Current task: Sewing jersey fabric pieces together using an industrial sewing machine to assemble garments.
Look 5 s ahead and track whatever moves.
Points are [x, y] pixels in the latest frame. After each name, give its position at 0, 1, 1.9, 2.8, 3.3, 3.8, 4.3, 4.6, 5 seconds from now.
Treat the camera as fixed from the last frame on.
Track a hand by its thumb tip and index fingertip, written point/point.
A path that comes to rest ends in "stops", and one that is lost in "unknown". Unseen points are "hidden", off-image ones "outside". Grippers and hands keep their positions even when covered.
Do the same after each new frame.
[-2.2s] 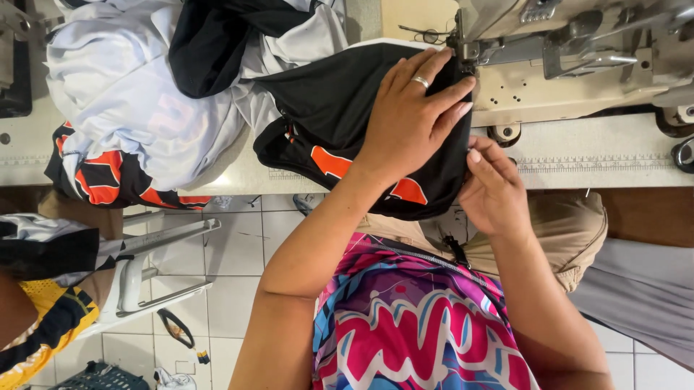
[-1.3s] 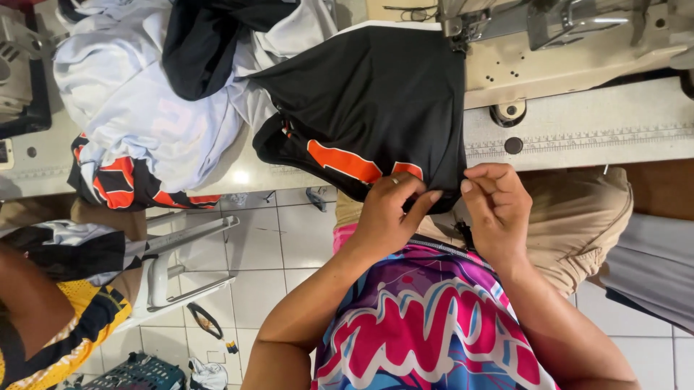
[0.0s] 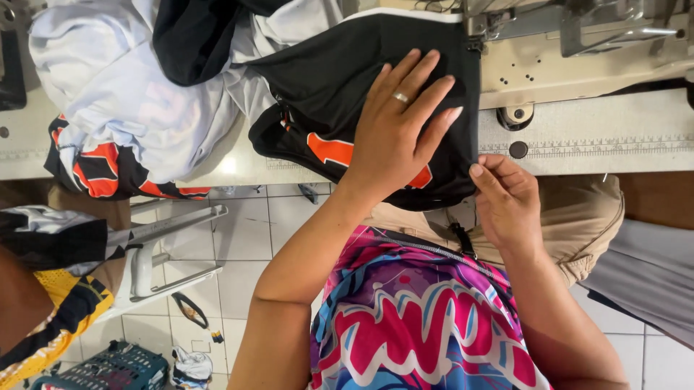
black jersey with orange numbers and white lining: [342, 97] [337, 90] [381, 113] [377, 99] [364, 105] [367, 107] [367, 103] [365, 96] [361, 97]
left hand: [454, 112]/[451, 84] [474, 82]/[446, 53] unknown
right hand: [475, 169]/[474, 163] [477, 134]/[478, 128] [461, 126]/[471, 123] [440, 185]/[435, 169] [451, 191]/[442, 181] [473, 171]/[470, 165] [466, 148]/[463, 156] [472, 157]/[465, 165] [473, 140]/[468, 149]

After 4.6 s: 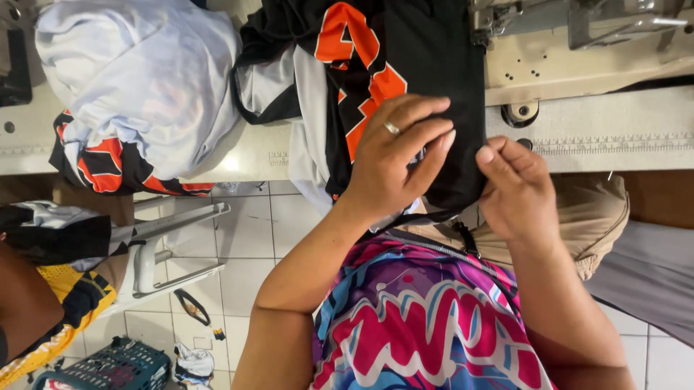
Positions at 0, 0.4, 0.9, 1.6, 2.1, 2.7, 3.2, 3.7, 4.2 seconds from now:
black jersey with orange numbers and white lining: [371, 92] [367, 93] [361, 92] [354, 94] [347, 95] [383, 112] [373, 83] [368, 90] [375, 72]
left hand: [452, 138]/[455, 127] [475, 131]/[485, 98] [478, 115]/[487, 78] [468, 121]/[476, 88] [466, 100]/[472, 69] [340, 122]/[324, 102] [445, 180]/[447, 118] [423, 168]/[448, 143] [441, 126]/[450, 130]
right hand: [478, 154]/[471, 163] [479, 138]/[474, 147] [481, 121]/[472, 119] [478, 109]/[474, 112] [476, 113]/[475, 118] [477, 167]/[464, 146] [486, 182]/[510, 130] [524, 178]/[500, 152] [510, 181]/[489, 151]

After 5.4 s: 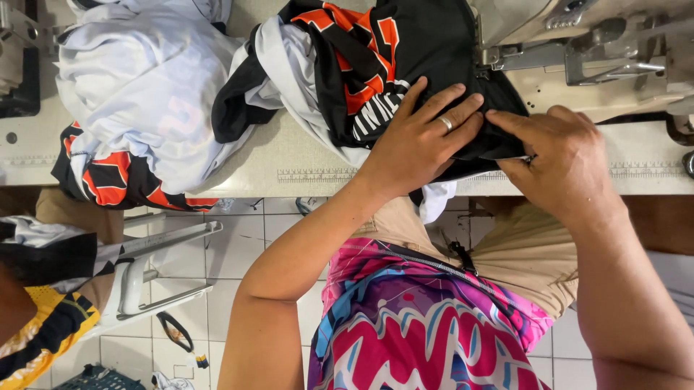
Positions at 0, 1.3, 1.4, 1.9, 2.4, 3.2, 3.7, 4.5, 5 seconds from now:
black jersey with orange numbers and white lining: [374, 81] [400, 90] [391, 89] [372, 112] [380, 108] [372, 110] [361, 117] [381, 106] [384, 101]
left hand: [458, 135]/[479, 119] outside [416, 2]/outside [388, 164]/[395, 174] [395, 165]/[382, 116] [440, 123]/[465, 106] [489, 134]/[467, 108] [469, 158]/[475, 157] [477, 146]/[481, 143]
right hand: [512, 155]/[494, 112] [533, 147]/[490, 92] [534, 148]/[490, 94] [529, 150]/[488, 92] [510, 146]/[492, 109] [510, 117]/[507, 112] [506, 101]/[511, 99] [519, 145]/[485, 136] [525, 131]/[491, 120]

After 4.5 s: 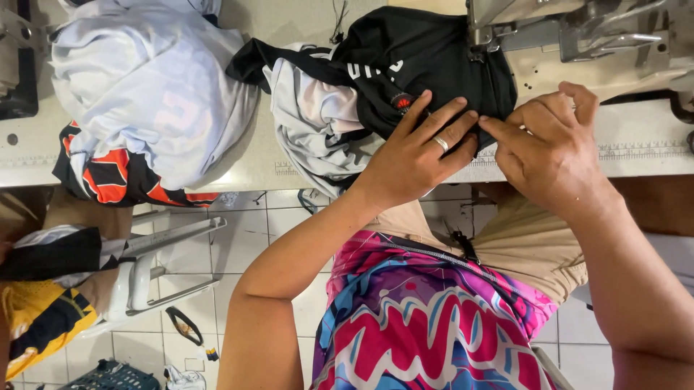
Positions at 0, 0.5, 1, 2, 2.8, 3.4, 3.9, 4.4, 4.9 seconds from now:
black jersey with orange numbers and white lining: [374, 92] [377, 88] [369, 89] [369, 86] [372, 80] [375, 81] [400, 88] [405, 92] [393, 92]
left hand: [465, 143]/[471, 141] [473, 130]/[477, 127] [466, 116]/[474, 110] [462, 116]/[476, 109] [472, 116]/[476, 95] [485, 107]/[481, 74] [382, 127]/[354, 56] [329, 107]/[323, 54] [449, 118]/[463, 90]
right hand: [516, 128]/[482, 120] [522, 113]/[487, 103] [528, 100]/[480, 89] [528, 94]/[507, 66] [559, 64]/[515, 37] [564, 25]/[572, 41] [433, 178]/[437, 136] [434, 133]/[462, 112] [496, 118]/[475, 109]

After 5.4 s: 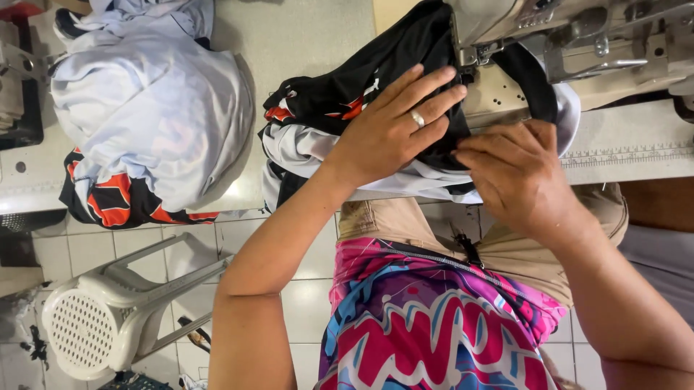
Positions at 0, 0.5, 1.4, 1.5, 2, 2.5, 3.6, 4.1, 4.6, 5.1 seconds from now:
left hand: [447, 119]/[442, 118] [429, 125]/[452, 109] [445, 123]/[470, 95] [446, 122]/[471, 94] [444, 122]/[469, 89] [433, 125]/[442, 115] [451, 153]/[454, 156] [457, 143]/[462, 146] [460, 130]/[467, 131] [454, 131]/[469, 110]
right hand: [468, 161]/[458, 158] [479, 140]/[464, 97] [505, 116]/[477, 81] [506, 118]/[477, 80] [502, 121]/[480, 73] [484, 123]/[462, 102] [522, 129]/[476, 111] [533, 117]/[479, 98] [528, 98]/[481, 79] [491, 114]/[478, 78]

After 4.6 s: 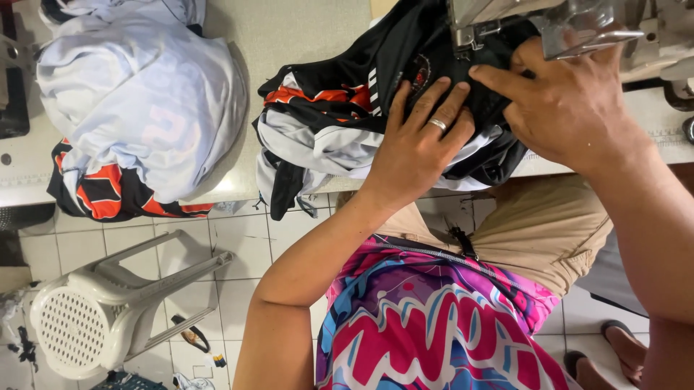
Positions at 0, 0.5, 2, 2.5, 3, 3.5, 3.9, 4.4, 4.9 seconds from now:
black jersey with orange numbers and white lining: [377, 106] [373, 107] [378, 109] [375, 107] [398, 107] [405, 119] [416, 120] stops
left hand: [458, 118]/[464, 119] [451, 120]/[466, 98] [455, 123]/[463, 120] [450, 106]/[463, 98] [392, 137]/[360, 90] [382, 193]/[376, 194] [408, 154]/[406, 119] [391, 91]/[401, 62] [441, 195]/[422, 190]
right hand: [524, 87]/[477, 68] [488, 104]/[475, 67] [497, 100]/[483, 111] [494, 87]/[484, 96] [484, 125]/[492, 97] [483, 146]/[473, 140] [435, 170]/[426, 158] [449, 191]/[446, 203] [412, 222]/[412, 227]

